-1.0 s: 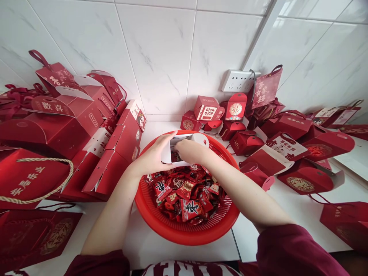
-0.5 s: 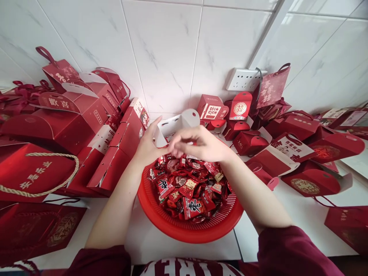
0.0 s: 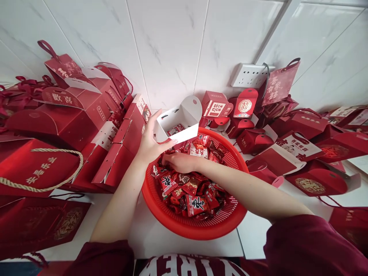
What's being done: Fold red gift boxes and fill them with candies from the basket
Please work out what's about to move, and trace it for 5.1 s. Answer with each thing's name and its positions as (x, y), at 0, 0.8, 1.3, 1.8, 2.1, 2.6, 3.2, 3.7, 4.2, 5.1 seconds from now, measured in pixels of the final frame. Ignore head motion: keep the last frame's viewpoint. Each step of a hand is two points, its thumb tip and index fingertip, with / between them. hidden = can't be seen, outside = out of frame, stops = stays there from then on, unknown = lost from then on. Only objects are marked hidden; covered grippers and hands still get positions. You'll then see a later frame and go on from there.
red gift box with gold emblem: (177, 129) (180, 132) (181, 133) (181, 132) (180, 133) (182, 133) (184, 135) (200, 176) (198, 177) (196, 141)
small orange-red candy packet: hidden hidden hidden hidden hidden hidden (195, 167) (209, 157) hidden hidden
left hand: (178, 141)/(162, 110) (179, 146)/(169, 116) (179, 147)/(172, 117) (179, 147)/(172, 118) (179, 147)/(172, 118) (180, 147)/(173, 118) (182, 149)/(176, 117) (187, 187)/(206, 149) (187, 192)/(212, 152) (183, 142)/(177, 115)
right hand: (173, 164)/(162, 166) (193, 172)/(191, 177) (186, 188)/(166, 168) (163, 177)/(171, 183) (167, 172)/(174, 184) (183, 180)/(169, 178) (198, 170)/(184, 169) (213, 159)/(204, 163) unknown

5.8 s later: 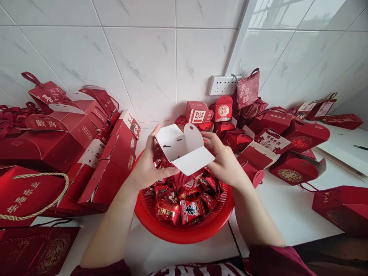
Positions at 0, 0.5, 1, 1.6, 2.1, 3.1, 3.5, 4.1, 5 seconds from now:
red gift box with gold emblem: (181, 155) (176, 150) (181, 161) (180, 192) (185, 153) (178, 154) (179, 155) (181, 163) (180, 168)
left hand: (180, 173)/(161, 125) (177, 162)/(149, 121) (179, 183)/(156, 124) (164, 187)/(175, 153) (163, 151)/(169, 141) (170, 151)/(178, 143) (172, 152)/(179, 147) (180, 167)/(171, 145) (177, 164)/(178, 141)
right hand: (199, 159)/(197, 136) (191, 168)/(185, 152) (193, 169)/(187, 170) (200, 193)/(196, 195) (196, 162)/(187, 161) (187, 175)/(184, 140) (187, 179)/(183, 147) (184, 179)/(184, 151) (190, 179)/(188, 141)

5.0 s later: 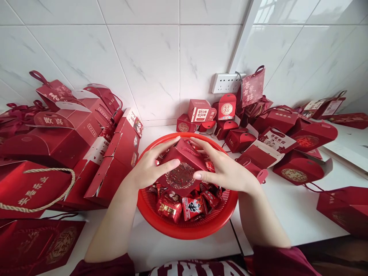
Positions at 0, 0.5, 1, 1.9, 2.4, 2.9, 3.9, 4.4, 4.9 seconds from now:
red gift box with gold emblem: (183, 165) (183, 167) (187, 163) (189, 152) (193, 163) (159, 113) (157, 132) (145, 125) (145, 124)
left hand: (180, 161)/(181, 138) (182, 167)/(183, 140) (168, 164)/(180, 142) (173, 153)/(175, 131) unknown
right hand: (193, 176)/(191, 138) (192, 175)/(188, 141) (206, 161)/(194, 135) (190, 166)/(198, 128) (192, 178)/(195, 138) (232, 167)/(235, 133) (227, 154)/(219, 141) (222, 148)/(216, 139) (224, 148)/(217, 140)

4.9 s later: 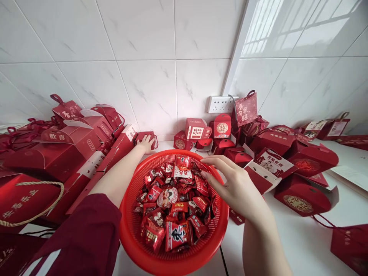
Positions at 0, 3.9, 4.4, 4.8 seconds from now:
red gift box with gold emblem: (145, 140) (141, 147) stops
red gift box with cream panel: (262, 179) (191, 176) (182, 172) (180, 170)
left hand: (155, 151)/(155, 142) (180, 211)/(152, 147) (170, 189)/(165, 146) (166, 187)/(162, 147)
right hand: (206, 173)/(201, 164) (222, 208)/(213, 214) (196, 191)/(185, 185) (191, 185)/(188, 185)

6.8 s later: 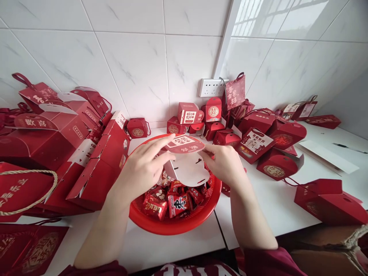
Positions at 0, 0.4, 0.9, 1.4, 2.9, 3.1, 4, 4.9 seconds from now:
red gift box with cream panel: (187, 161) (179, 158) (170, 160) (167, 163) (167, 162) (170, 161) (159, 143) (152, 147)
left hand: (162, 161)/(178, 160) (166, 160)/(173, 146) (155, 160)/(146, 167) (159, 168)/(147, 178) (151, 161)/(143, 173) (153, 164)/(142, 174) (161, 160)/(154, 135) (152, 158)/(144, 142)
right hand: (201, 151)/(202, 160) (196, 152)/(196, 159) (184, 158)/(188, 164) (181, 161)/(179, 164) (170, 186)/(164, 180) (172, 178)/(168, 180) (189, 156)/(180, 150) (186, 179)/(181, 184)

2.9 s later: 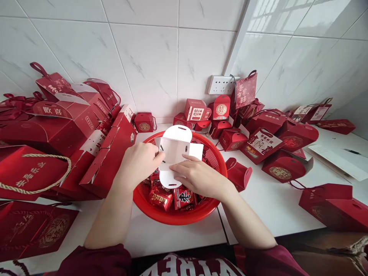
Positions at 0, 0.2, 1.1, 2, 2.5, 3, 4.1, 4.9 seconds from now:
red gift box with cream panel: (175, 155) (178, 154) (168, 136) (160, 140) (161, 140) (156, 133) (161, 136) (171, 148)
dark red wrapped candy: hidden hidden hidden hidden hidden hidden (156, 173) (169, 150)
left hand: (160, 153)/(151, 164) (161, 156)/(151, 164) (169, 152)/(163, 128) (159, 150)/(152, 135) (160, 152)/(154, 136) (157, 146)/(148, 131) (161, 152)/(152, 134) (165, 168)/(162, 135)
right hand: (176, 178)/(171, 172) (179, 171)/(175, 172) (197, 149)/(189, 144) (192, 173)/(186, 178) (185, 182)/(184, 180) (180, 160)/(189, 164) (158, 183)/(146, 177) (172, 145)/(167, 151)

